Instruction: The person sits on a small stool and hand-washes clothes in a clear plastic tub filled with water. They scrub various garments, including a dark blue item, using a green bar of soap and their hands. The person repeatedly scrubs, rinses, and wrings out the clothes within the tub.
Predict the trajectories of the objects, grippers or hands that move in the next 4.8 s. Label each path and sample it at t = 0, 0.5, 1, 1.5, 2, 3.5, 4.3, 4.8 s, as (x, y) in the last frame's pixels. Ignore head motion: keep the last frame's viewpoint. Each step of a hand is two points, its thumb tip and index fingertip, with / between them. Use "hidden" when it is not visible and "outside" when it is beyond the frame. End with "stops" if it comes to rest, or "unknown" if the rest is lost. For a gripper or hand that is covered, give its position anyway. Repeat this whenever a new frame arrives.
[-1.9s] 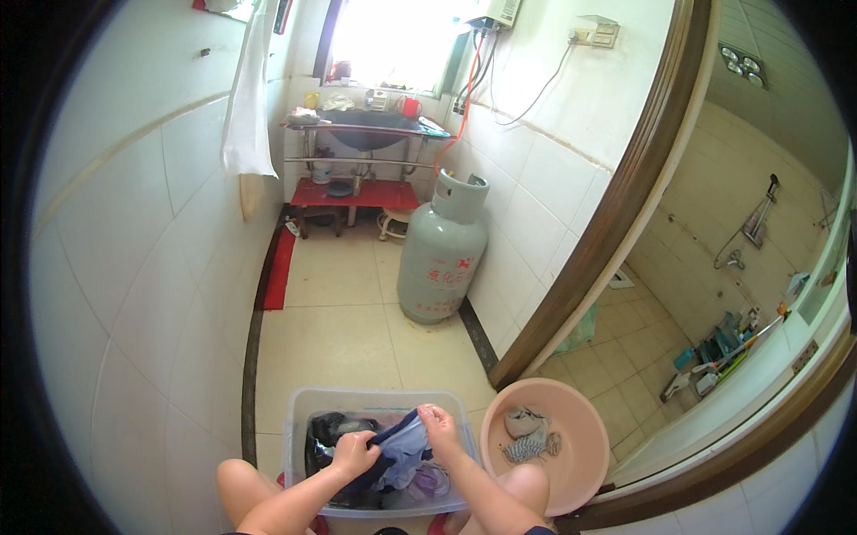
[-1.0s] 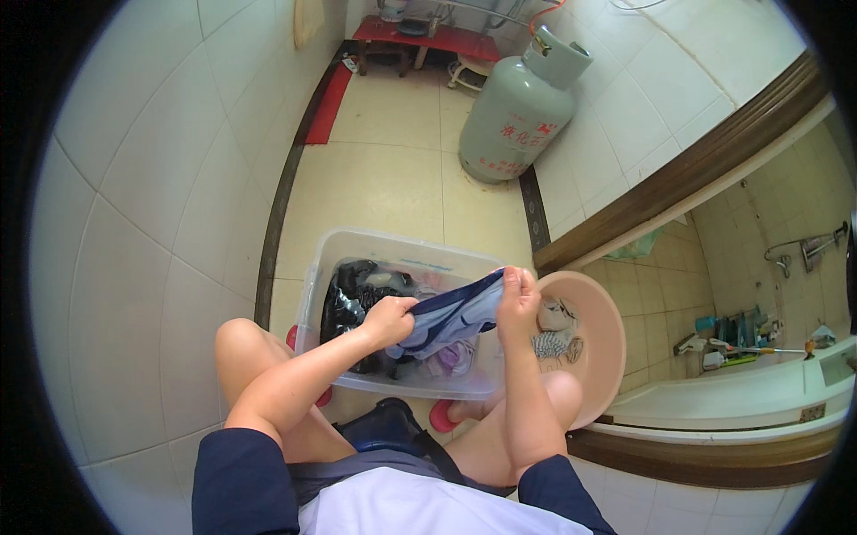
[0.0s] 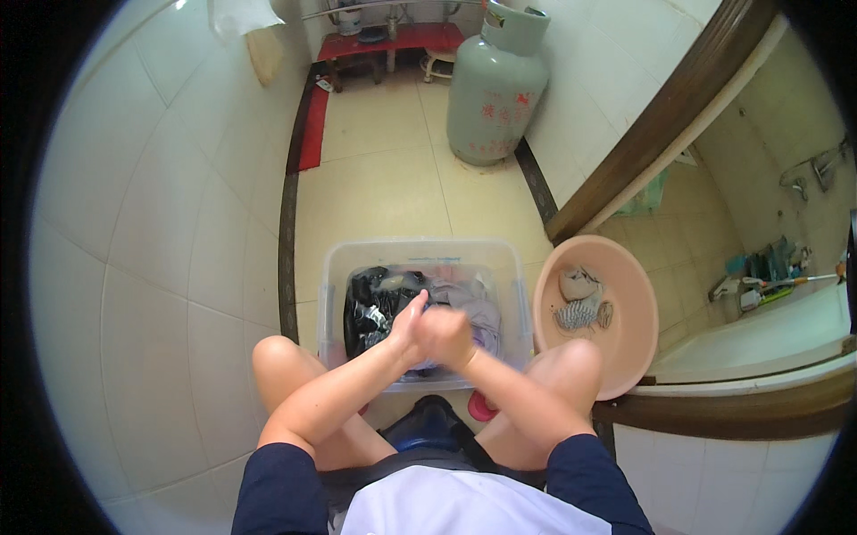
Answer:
light blue and navy garment: (426, 358) (448, 315) (441, 333) (444, 322) (432, 336) (432, 319) (457, 326) (446, 325)
left hand: (430, 288)/(435, 310) (423, 299)/(430, 316) (442, 304)/(449, 307) (415, 282)/(421, 307) (413, 284)/(433, 298) (428, 288)/(428, 312) (453, 316)/(451, 304) (432, 303)/(433, 292)
right hand: (408, 320)/(421, 330) (411, 322)/(418, 327) (459, 265)/(452, 280) (399, 318)/(410, 315) (430, 288)/(430, 290) (410, 325)/(425, 337) (476, 263)/(485, 288) (464, 271)/(475, 292)

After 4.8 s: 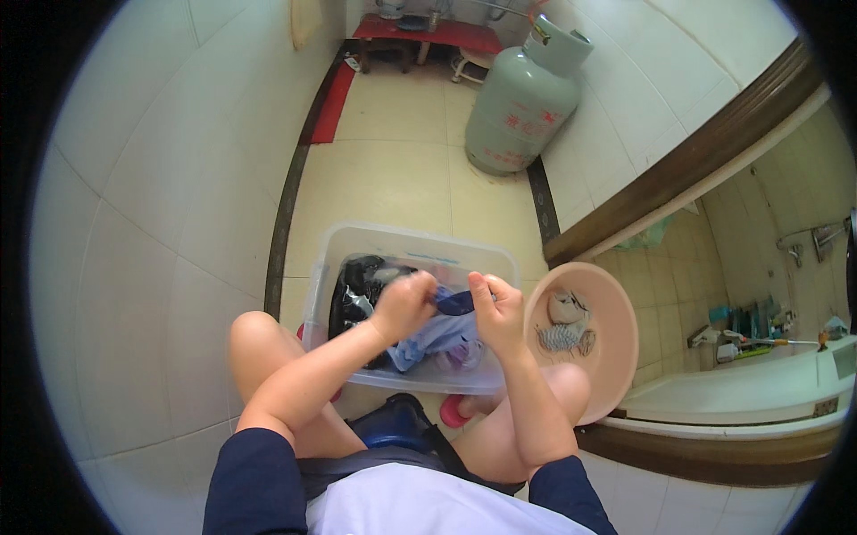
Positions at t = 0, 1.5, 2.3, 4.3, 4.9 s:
light blue and navy garment: (442, 328) (427, 346) (431, 315) (419, 318) (420, 315)
left hand: (430, 303)/(433, 292) (430, 292)/(437, 313) (421, 287)/(413, 311) (429, 300)/(425, 317) (429, 298)/(422, 314)
right hand: (473, 277)/(479, 300) (414, 318)/(428, 331) (402, 319)/(414, 330) (402, 324)/(418, 334) (403, 327)/(418, 341)

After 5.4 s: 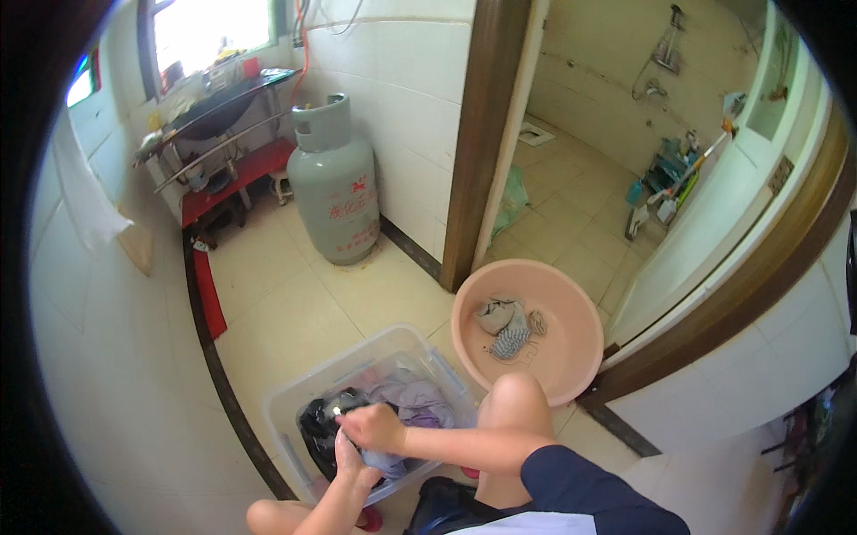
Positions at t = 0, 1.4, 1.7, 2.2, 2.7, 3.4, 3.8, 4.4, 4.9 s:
light blue and navy garment: (382, 463) (380, 448) (360, 435) (380, 452) (384, 429) (375, 448) (376, 434) (380, 418) (359, 434)
left hand: (345, 418)/(356, 423) (359, 414)/(370, 419) (348, 404)/(353, 419) (353, 411)/(367, 423) (350, 403)/(367, 418) (348, 407)/(359, 426) (340, 401)/(370, 407) (381, 437)/(360, 429) (335, 396)/(352, 418)
right hand: (342, 440)/(355, 441) (349, 417)/(364, 425) (346, 443)/(365, 441) (355, 436)/(369, 443) (367, 375)/(379, 402) (341, 430)/(358, 436) (346, 390)/(366, 403) (369, 373)/(384, 379) (337, 456)/(351, 445)

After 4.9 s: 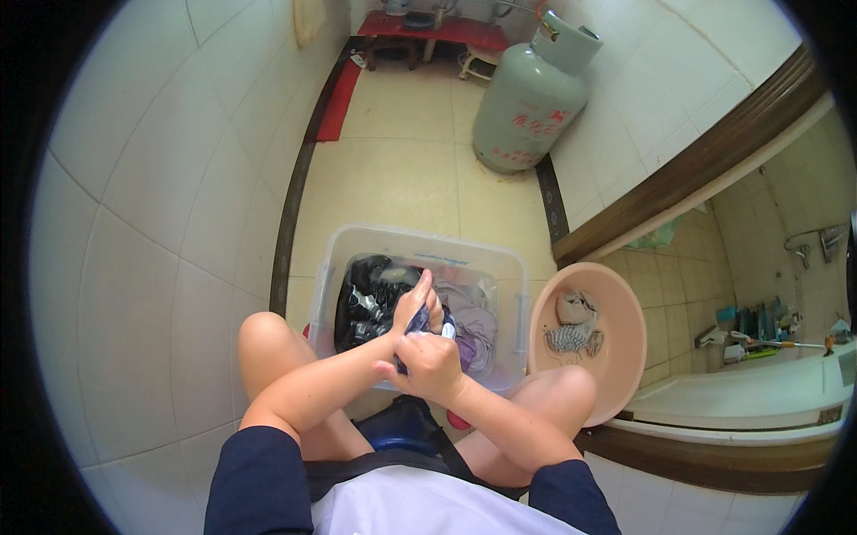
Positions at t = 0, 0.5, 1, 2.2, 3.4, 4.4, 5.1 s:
light blue and navy garment: (428, 325) (435, 344) (433, 335) (430, 346) (429, 352) (450, 330) (424, 332)
left hand: (429, 273)/(429, 304) (428, 288)/(425, 308) (427, 294)/(418, 314) (426, 297)/(421, 313) (442, 289)/(435, 313) (466, 304)/(464, 322) (439, 293)/(438, 314)
right hand: (398, 333)/(418, 331) (423, 317)/(432, 322) (401, 336)/(411, 338) (419, 320)/(430, 331) (428, 323)/(437, 332) (459, 295)/(468, 298) (401, 344)/(412, 338)

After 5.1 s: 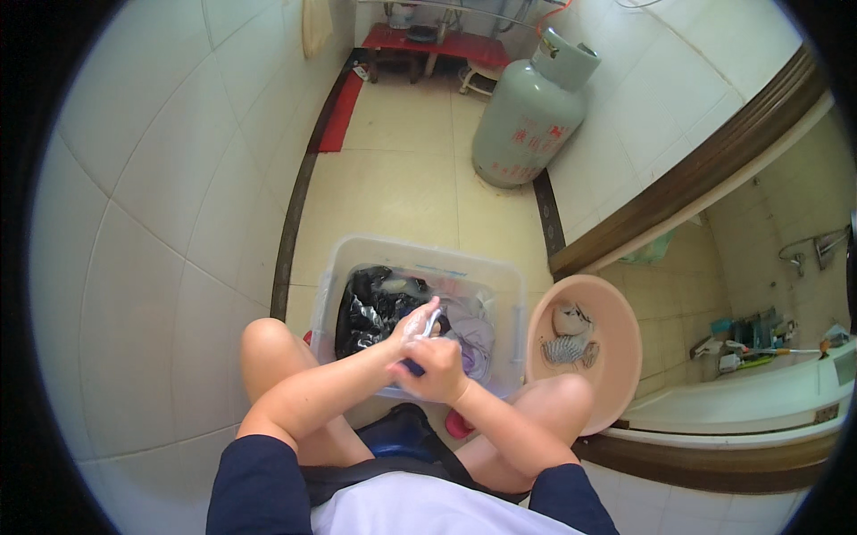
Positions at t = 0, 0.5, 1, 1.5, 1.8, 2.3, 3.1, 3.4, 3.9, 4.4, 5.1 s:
light blue and navy garment: (426, 337) (441, 346) (438, 328) (431, 321) (423, 329) (427, 340) (447, 308) (440, 314) (434, 337) (418, 330) (433, 332)
left hand: (440, 300)/(439, 320) (442, 308)/(444, 320) (451, 319)/(448, 318) (431, 290)/(432, 283) (441, 311)/(447, 301) (436, 361)/(446, 351) (401, 292)/(401, 273) (413, 274)/(425, 284) (429, 299)/(425, 316) (421, 272)/(421, 288) (432, 297)/(433, 319)
right hand: (404, 347)/(415, 342) (433, 308)/(437, 315) (482, 280)/(476, 286) (469, 297)/(464, 295) (433, 317)/(424, 312) (420, 316)/(418, 323) (512, 304)/(506, 298) (487, 278)/(485, 264) (409, 328)/(415, 339) (431, 336)/(442, 312) (409, 349)/(416, 339)

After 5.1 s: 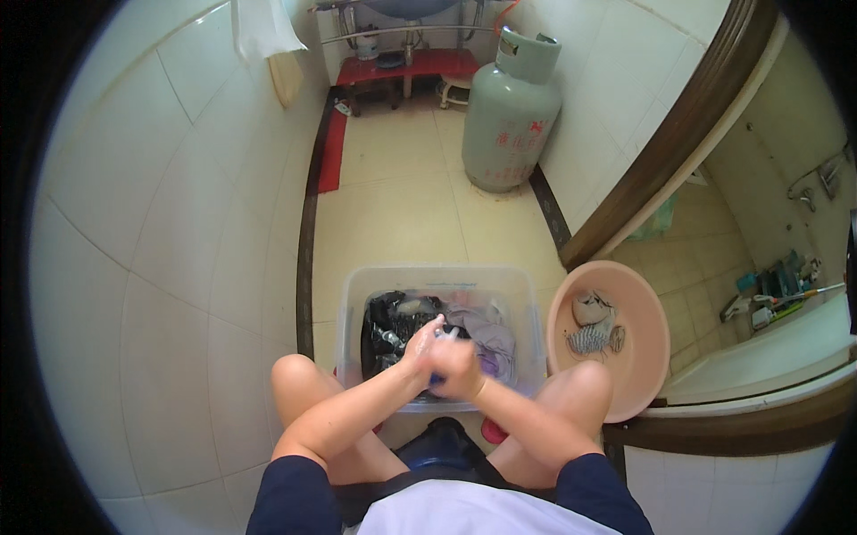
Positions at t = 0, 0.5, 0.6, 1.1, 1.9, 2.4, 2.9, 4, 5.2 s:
light blue and navy garment: (446, 345) (447, 360) (437, 348) (449, 343) (446, 368) (441, 340) (429, 339) (465, 349) (474, 344)
left hand: (441, 313)/(445, 333) (449, 318)/(455, 330) (446, 314)/(449, 334) (446, 317)/(445, 319) (442, 312)/(441, 333) (437, 312)/(440, 328) (410, 276)/(428, 295) (432, 308)/(436, 329) (439, 302)/(443, 319)
right hand: (424, 365)/(428, 354) (442, 334)/(449, 326) (430, 353)/(433, 345) (472, 306)/(489, 288) (428, 342)/(442, 347) (433, 332)/(442, 338) (444, 346)/(445, 334) (413, 342)/(425, 345) (420, 343)/(431, 336)

